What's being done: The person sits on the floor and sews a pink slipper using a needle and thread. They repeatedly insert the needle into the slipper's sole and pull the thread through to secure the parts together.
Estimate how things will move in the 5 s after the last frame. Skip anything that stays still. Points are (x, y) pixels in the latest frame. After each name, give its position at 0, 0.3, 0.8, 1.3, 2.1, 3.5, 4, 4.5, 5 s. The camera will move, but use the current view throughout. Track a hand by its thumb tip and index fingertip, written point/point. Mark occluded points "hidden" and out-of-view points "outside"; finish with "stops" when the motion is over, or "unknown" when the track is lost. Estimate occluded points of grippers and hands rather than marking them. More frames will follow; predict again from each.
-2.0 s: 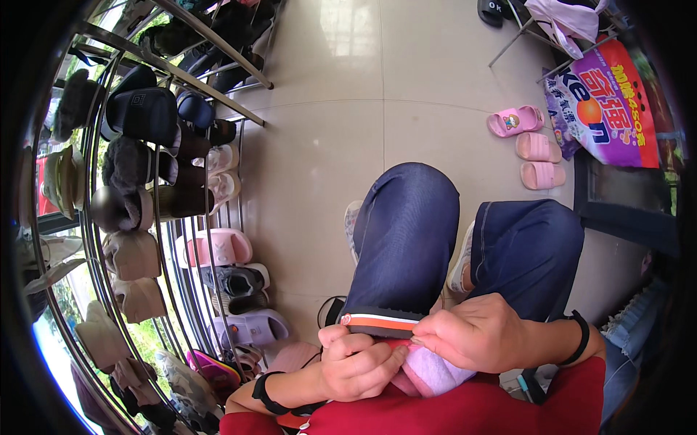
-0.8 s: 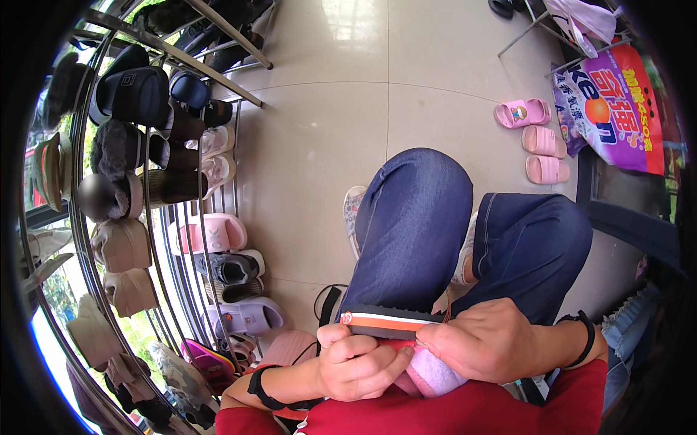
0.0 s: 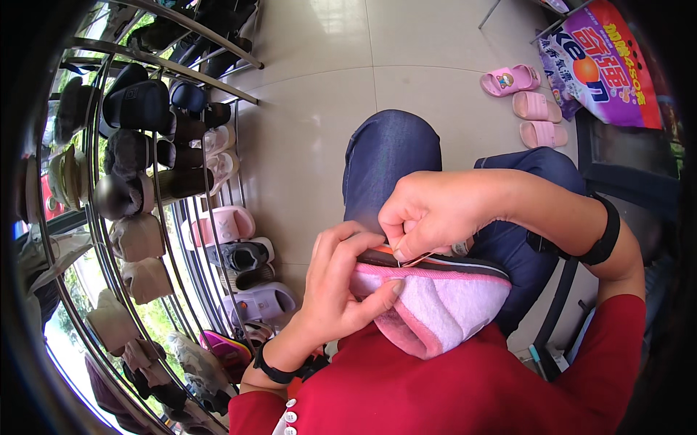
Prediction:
pink fabric slipper with dark sole: (433, 299) (432, 300) (431, 302) (432, 302) (429, 303) (438, 301) (425, 296) (429, 311) (418, 303)
needle with orange thread: (407, 261) (407, 263) (404, 263) (404, 263) (401, 263) (404, 253) (387, 248) (376, 277) (412, 267)
left hand: (394, 282)/(375, 238) (395, 282)/(375, 243) (391, 282)/(376, 243) (396, 286)/(376, 246) (392, 278)/(379, 246) (380, 286)/(393, 268) (354, 279)/(360, 291) (348, 266)/(360, 257) (353, 281)/(359, 269)
right hand: (403, 259)/(413, 255) (402, 261)/(414, 255) (403, 258)/(411, 257) (404, 256)/(409, 261) (405, 251)/(409, 252) (433, 239)/(430, 227) (434, 272)/(436, 256) (391, 293)/(390, 282) (438, 227)/(457, 250)

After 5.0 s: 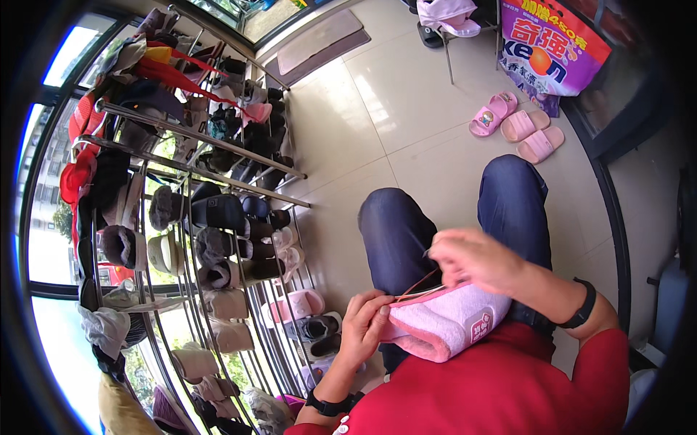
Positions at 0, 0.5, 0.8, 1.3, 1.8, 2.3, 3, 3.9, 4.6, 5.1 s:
pink fabric slipper with dark sole: (444, 318) (432, 323) (432, 324) (423, 334) (428, 331) (431, 320) (438, 315) (430, 321) (441, 324) (433, 322)
needle with orange thread: (419, 282) (530, 291) (515, 268) (398, 311) (476, 269) (506, 260) (511, 260) (371, 314) (565, 309) (567, 237)
left hand: (387, 308)/(390, 298) (395, 333)/(390, 323) (396, 332)/(391, 323) (404, 337)/(384, 327) (407, 339)/(402, 327) (397, 336)/(390, 337) (387, 313)/(380, 286) (346, 301)/(355, 302) (408, 348)/(394, 333) (404, 343)/(388, 330)
right hand: (431, 248)/(451, 260) (641, 228)/(637, 237) (567, 213)/(553, 211) (392, 322)/(404, 319) (399, 315)/(409, 319) (414, 341)/(425, 319) (418, 345)/(428, 323) (419, 342)/(429, 334) (620, 210)/(628, 235) (639, 192)/(635, 206)

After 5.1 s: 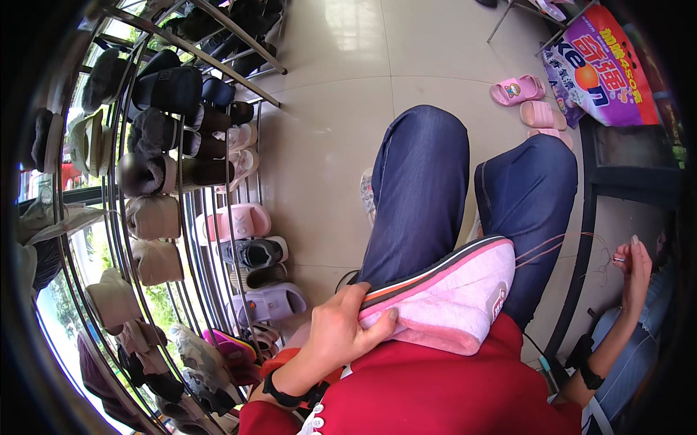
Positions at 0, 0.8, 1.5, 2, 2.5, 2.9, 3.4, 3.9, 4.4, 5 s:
pink fabric slipper with dark sole: (446, 298) (463, 301) (454, 302) (447, 306) (451, 296) (457, 291) stops
needle with orange thread: (561, 241) (576, 240) (485, 152) (483, 189) (407, 280) (412, 298) (411, 290) stops
left hand: (391, 310)/(369, 289) (395, 274)/(392, 276) (238, 137)/(253, 160) (412, 264)/(407, 228) (398, 306)/(385, 286) (411, 317)/(385, 291) (402, 309)/(387, 285) stops
right hand: (638, 242)/(630, 250) (668, 188)/(662, 173) (630, 187)/(626, 180) (530, 238)/(517, 236) (408, 305)/(419, 295) (430, 311)/(434, 302) (431, 317)/(421, 306) (436, 320)/(423, 310) (433, 319)/(417, 311) (424, 309)/(426, 306)

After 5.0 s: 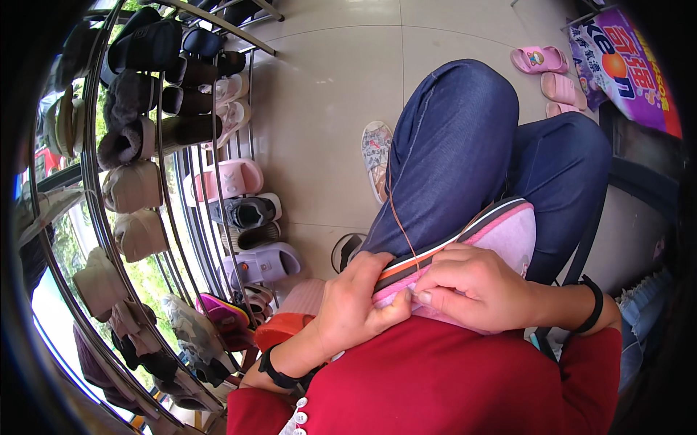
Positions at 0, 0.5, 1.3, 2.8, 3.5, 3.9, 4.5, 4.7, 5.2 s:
left hand: (408, 292)/(391, 258) (402, 289)/(392, 258) (405, 292)/(391, 257) (403, 305)/(397, 287) (402, 295)/(394, 267) (403, 296)/(394, 269) (404, 299)/(398, 270) (404, 299)/(395, 275) (396, 310)/(397, 296)
right hand: (430, 298)/(433, 294) (430, 299)/(424, 296) (428, 300)/(436, 298) (431, 314)/(427, 305) (430, 303)/(437, 300) (426, 303)/(432, 301) (425, 301)/(437, 300) (423, 298)/(433, 298) (430, 304)/(436, 302)

